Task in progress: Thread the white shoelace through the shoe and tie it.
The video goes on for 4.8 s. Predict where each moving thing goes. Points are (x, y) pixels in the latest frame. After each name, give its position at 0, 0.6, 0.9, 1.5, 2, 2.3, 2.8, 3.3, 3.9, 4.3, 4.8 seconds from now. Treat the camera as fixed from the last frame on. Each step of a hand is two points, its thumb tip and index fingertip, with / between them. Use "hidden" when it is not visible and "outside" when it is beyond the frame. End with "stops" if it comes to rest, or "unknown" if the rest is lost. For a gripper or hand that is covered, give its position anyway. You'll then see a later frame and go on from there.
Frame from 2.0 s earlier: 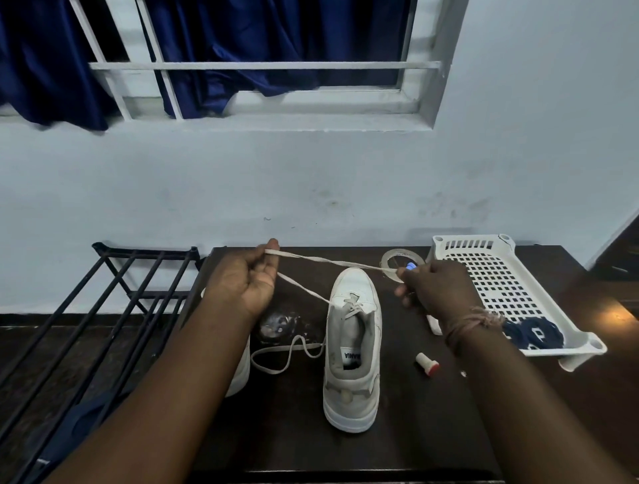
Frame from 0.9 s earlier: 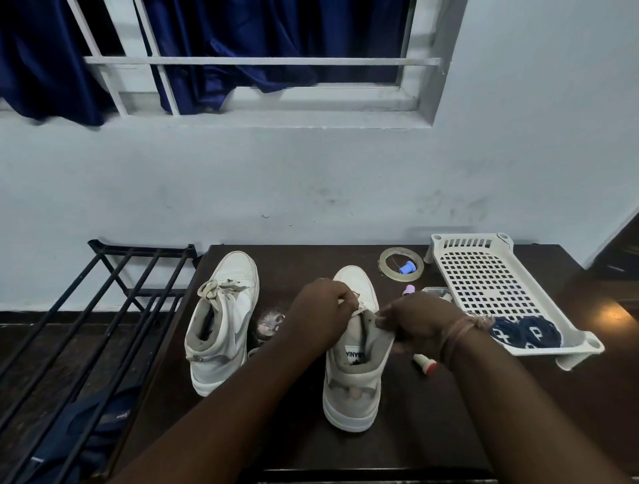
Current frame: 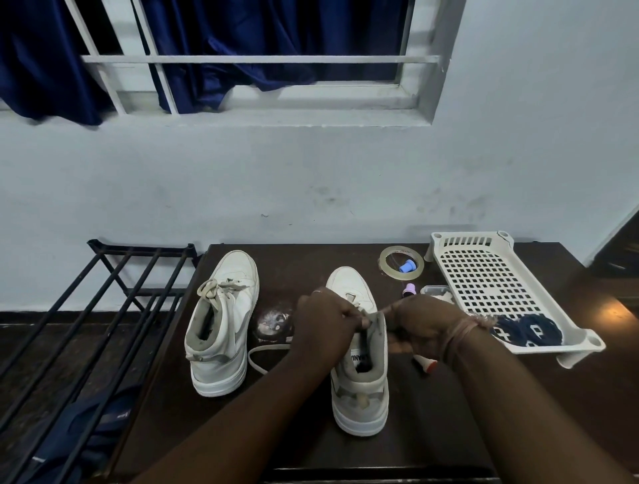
white sneaker: (359, 359) (359, 356) (359, 356) (359, 355) (357, 354) (353, 351) stops
white shoelace: (363, 314) (359, 313) (390, 311) (391, 303) (351, 309) (350, 310) (389, 326) (395, 307) (389, 315) (342, 307) (331, 306)
left hand: (372, 317)/(367, 316) (350, 320)/(328, 343) (346, 323)/(331, 344) (342, 317)/(333, 336) (342, 311)/(334, 331) (324, 306)/(311, 322) (331, 289)/(320, 306) (345, 304)/(333, 307) (323, 310)/(330, 315) stops
right hand: (380, 325)/(367, 327) (384, 318)/(385, 328) (417, 252)/(418, 263) (406, 278)/(420, 298) (397, 312)/(396, 321) unknown

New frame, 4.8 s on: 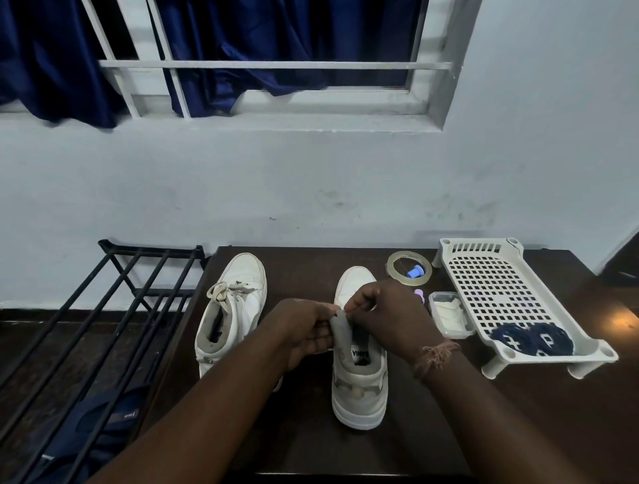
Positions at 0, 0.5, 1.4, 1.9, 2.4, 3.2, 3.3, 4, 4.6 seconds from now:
white shoelace: (340, 311) (343, 310) (320, 326) (309, 336) (326, 334) (331, 293) (333, 283) (333, 314) (370, 315)
left hand: (328, 318)/(342, 316) (344, 324)/(353, 328) (310, 246)/(316, 263) (338, 311)/(326, 338) (326, 325)/(308, 336) (314, 239)/(331, 230) (305, 245)/(316, 233) (339, 274)/(348, 270) (368, 307)/(367, 309)
right hand: (354, 314)/(347, 317) (358, 310)/(352, 313) (363, 320)/(384, 313) (375, 320)/(385, 317) (371, 319)/(384, 313) (331, 269)/(321, 299) (345, 276)/(333, 293) (377, 284)/(380, 276) (389, 320)/(379, 324)

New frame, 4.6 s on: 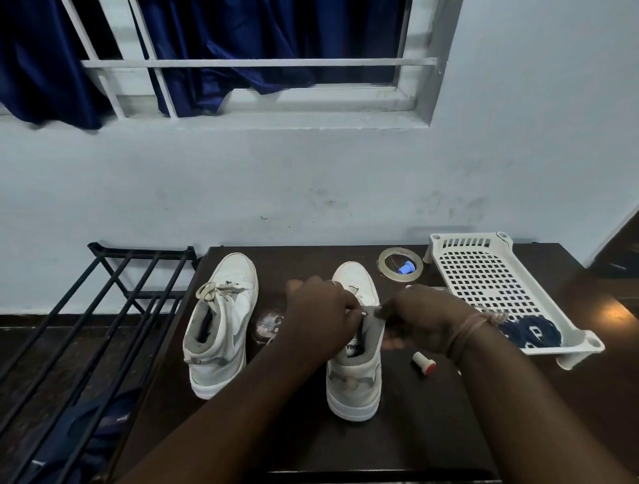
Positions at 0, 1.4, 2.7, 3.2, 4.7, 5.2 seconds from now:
white shoelace: (359, 311) (355, 300) (385, 314) (357, 307) (386, 329) (386, 329)
small red bottle with white cap: (424, 363) (424, 363) (424, 363) (424, 363) (392, 428) (398, 385)
left hand: (357, 303)/(356, 306) (356, 303)/(332, 306) (337, 295)/(334, 322) (325, 305)/(315, 313) (350, 296)/(329, 314) (353, 297)/(332, 317)
right hand: (379, 317)/(369, 320) (392, 319)/(396, 326) (395, 317)/(409, 331) (402, 302)/(412, 318) (392, 415)/(397, 397) unknown

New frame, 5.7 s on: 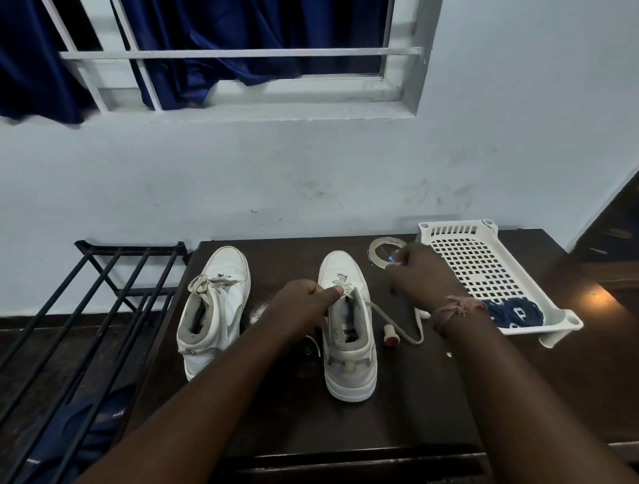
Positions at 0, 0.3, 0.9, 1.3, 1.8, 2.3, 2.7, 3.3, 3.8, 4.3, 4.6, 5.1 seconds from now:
white shoelace: (394, 324) (360, 283) (327, 294) (329, 295) (300, 308) (306, 281) (311, 303) (300, 281) (308, 258) (345, 281) (346, 287) (358, 292)
left hand: (342, 286)/(327, 308) (333, 294)/(335, 301) (327, 297)/(331, 298) (323, 302)/(332, 298) (301, 279)/(298, 300) (264, 221)/(275, 226) (305, 283)/(276, 280) (300, 225)/(312, 239) (266, 257)/(273, 243) (347, 278)/(349, 273) (337, 280)/(342, 284) (352, 291)/(348, 293)
right hand: (389, 270)/(391, 264) (371, 251)/(349, 251) (343, 290)/(337, 300) (339, 293)/(335, 287) (352, 293)/(366, 288) (359, 293)/(365, 289) (360, 292)/(359, 292) (308, 250)/(313, 277) (364, 256)/(371, 274) (350, 271)/(349, 275) (354, 296)/(367, 305) (365, 297)/(358, 304)

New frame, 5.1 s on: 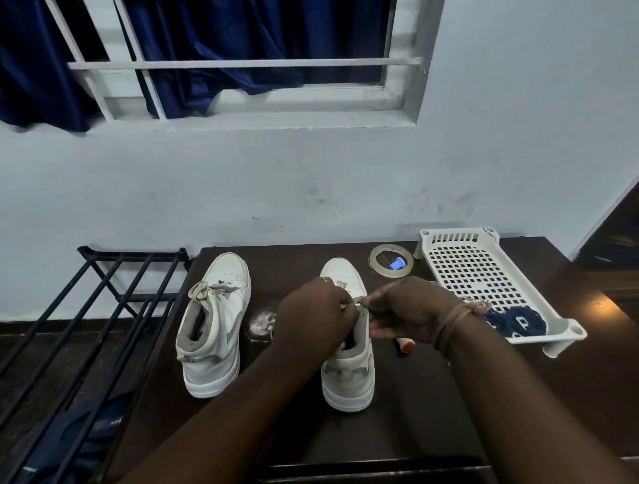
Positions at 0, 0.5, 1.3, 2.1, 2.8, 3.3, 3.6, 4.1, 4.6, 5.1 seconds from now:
white shoelace: (357, 300) (356, 300) (380, 281) (370, 307) (340, 299) (339, 296) (335, 303) (351, 203) (355, 147) (352, 144)
left hand: (353, 299)/(348, 301) (352, 300)/(348, 304) (351, 315)/(319, 314) (336, 294)/(329, 318) (306, 297)/(304, 308) (305, 287)/(313, 289) (304, 270)/(332, 252) (340, 95)/(351, 87) outside outside
right hand: (366, 304)/(358, 312) (365, 302)/(363, 308) (419, 243)/(411, 253) (378, 307)/(385, 308) (379, 295)/(389, 308) (367, 282)/(392, 312) (382, 279)/(372, 273) outside outside outside

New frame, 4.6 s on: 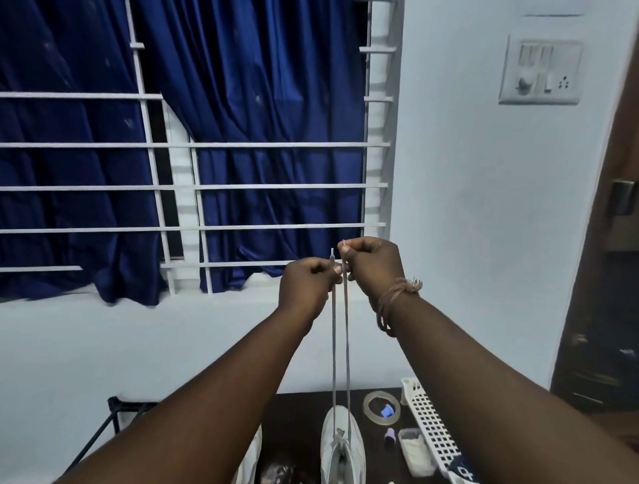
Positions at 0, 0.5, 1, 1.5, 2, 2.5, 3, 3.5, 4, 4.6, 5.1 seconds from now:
white shoelace: (341, 349) (340, 346) (339, 348) (334, 428) (325, 440) (336, 437) (333, 431) (326, 444) (320, 445) stops
left hand: (339, 266)/(341, 274) (335, 251)/(341, 263) (334, 258)/(342, 266) (328, 363)/(337, 359) (331, 409)/(336, 404) (340, 420)/(337, 416) (329, 418)/(331, 418) (319, 419)/(325, 424) (320, 415)/(327, 427) (326, 419)/(327, 424) (324, 423)/(323, 425)
right hand: (342, 246)/(340, 251) (342, 251)/(340, 249) (343, 258)/(339, 257) (345, 364)/(340, 368) (335, 409)/(329, 407) (348, 411)/(345, 415) (343, 430)/(335, 433) (338, 420)/(336, 396) (326, 425)/(318, 417) (334, 430)/(331, 425) (328, 430)/(326, 432)

